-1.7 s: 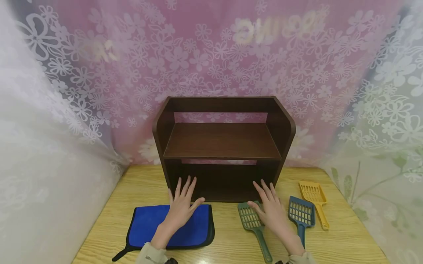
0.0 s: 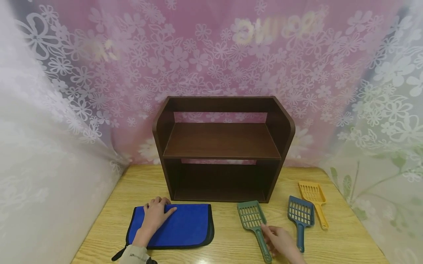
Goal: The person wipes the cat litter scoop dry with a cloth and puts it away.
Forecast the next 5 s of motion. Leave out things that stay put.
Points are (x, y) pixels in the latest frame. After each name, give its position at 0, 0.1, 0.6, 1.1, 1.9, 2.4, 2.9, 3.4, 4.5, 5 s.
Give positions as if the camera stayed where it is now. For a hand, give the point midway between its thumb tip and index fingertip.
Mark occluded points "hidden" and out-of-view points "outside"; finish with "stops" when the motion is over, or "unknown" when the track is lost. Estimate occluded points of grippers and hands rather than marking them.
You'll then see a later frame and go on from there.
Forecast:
blue cloth with black trim: (171, 225) (171, 225) (171, 224) (176, 219) (172, 220) (181, 215) (192, 210) (193, 212) (204, 196) (209, 191)
green litter scoop: (254, 223) (254, 223) (255, 222) (252, 223) (251, 218) (251, 209) (248, 207) (243, 208) (234, 204) (238, 203)
left hand: (178, 206) (178, 207) (177, 206) (176, 200) (177, 195) (182, 193) (196, 188) (213, 192) (240, 198) (244, 199)
right hand: (265, 228) (264, 228) (261, 229) (261, 229) (260, 223) (262, 216) (258, 215) (255, 218) (245, 212) (247, 210)

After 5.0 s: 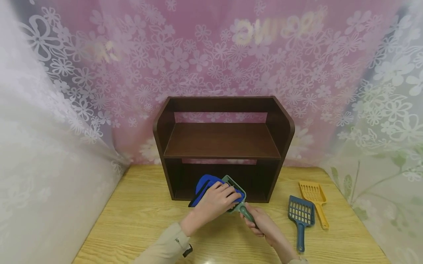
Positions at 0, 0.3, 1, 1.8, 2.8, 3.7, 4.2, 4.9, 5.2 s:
blue cloth with black trim: (209, 191) (207, 192) (208, 189) (208, 187) (206, 196) (208, 206) (205, 201) (214, 200) (225, 199)
green litter scoop: (238, 202) (236, 203) (238, 201) (241, 200) (238, 203) (235, 201) (231, 213) (227, 213) (222, 213)
left hand: (244, 198) (240, 195) (244, 196) (235, 203) (227, 180) (219, 178) (223, 179) (240, 192) (246, 197)
right hand: (247, 210) (247, 212) (246, 209) (252, 208) (251, 212) (249, 212) (247, 220) (244, 216) (239, 213)

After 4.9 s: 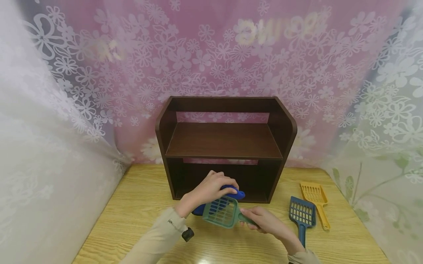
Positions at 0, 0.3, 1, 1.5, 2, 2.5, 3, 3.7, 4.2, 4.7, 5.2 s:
blue cloth with black trim: (215, 199) (226, 199) (207, 200) (203, 204) (207, 204) (214, 202) (222, 210) (228, 218) (215, 206) (207, 205) (207, 197)
green litter scoop: (229, 213) (224, 213) (229, 212) (237, 209) (245, 198) (244, 193) (240, 189) (243, 186) (239, 194) (233, 204) (233, 211)
left hand: (242, 192) (247, 197) (234, 189) (226, 184) (223, 184) (218, 176) (224, 182) (230, 188) (218, 177) (222, 177) (224, 177)
right hand: (245, 216) (240, 213) (246, 213) (254, 212) (261, 207) (256, 204) (250, 201) (252, 197) (251, 206) (247, 215) (248, 219)

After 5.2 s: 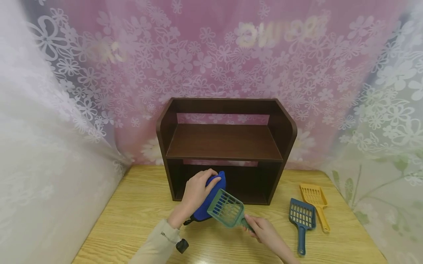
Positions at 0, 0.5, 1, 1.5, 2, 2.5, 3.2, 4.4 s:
blue cloth with black trim: (207, 198) (204, 203) (197, 209) (193, 212) (188, 212) (186, 214) (185, 214) (196, 213)
green litter scoop: (233, 213) (246, 196) (245, 166) (229, 147) (209, 135) (196, 132) (192, 133) (192, 133)
left hand: (224, 178) (219, 181) (212, 186) (207, 189) (202, 188) (199, 190) (199, 190) (210, 191)
right hand: (248, 221) (261, 206) (257, 178) (241, 159) (217, 144) (203, 137) (199, 138) (246, 152)

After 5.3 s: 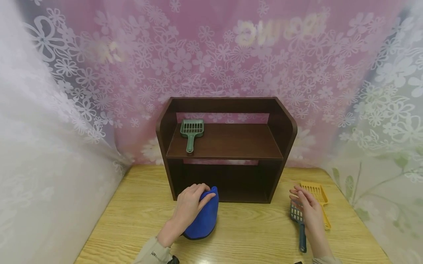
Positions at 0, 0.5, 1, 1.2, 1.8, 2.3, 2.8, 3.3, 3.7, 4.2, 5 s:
blue cloth with black trim: (202, 215) (203, 216) (202, 215) (202, 215) (202, 215) (202, 215) (202, 215) (201, 215) (201, 213) (200, 196) (209, 191)
blue litter scoop: (301, 219) (301, 219) (302, 218) (302, 218) (303, 221) (299, 219) (289, 221) (274, 219) (262, 211) (243, 204) (237, 199)
left hand: (217, 193) (217, 194) (217, 194) (217, 194) (217, 194) (217, 193) (217, 193) (216, 193) (216, 192) (222, 179) (242, 195)
right hand: (298, 188) (312, 208) (312, 222) (311, 228) (304, 228) (307, 228) (298, 229) (281, 225) (271, 218) (253, 211) (244, 204)

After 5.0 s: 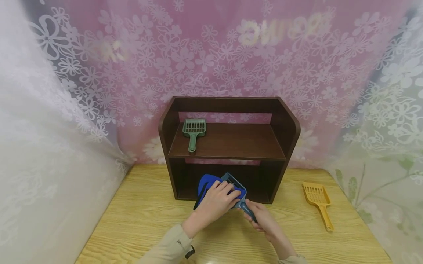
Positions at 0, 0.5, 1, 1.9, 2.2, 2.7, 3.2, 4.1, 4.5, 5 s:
blue cloth with black trim: (211, 191) (206, 191) (208, 183) (214, 183) (211, 182) (206, 192) (207, 202) (205, 205) (205, 210) (205, 206)
left hand: (244, 196) (233, 184) (237, 183) (236, 197) (227, 190) (228, 181) (221, 175) (218, 176) (218, 181) (220, 178)

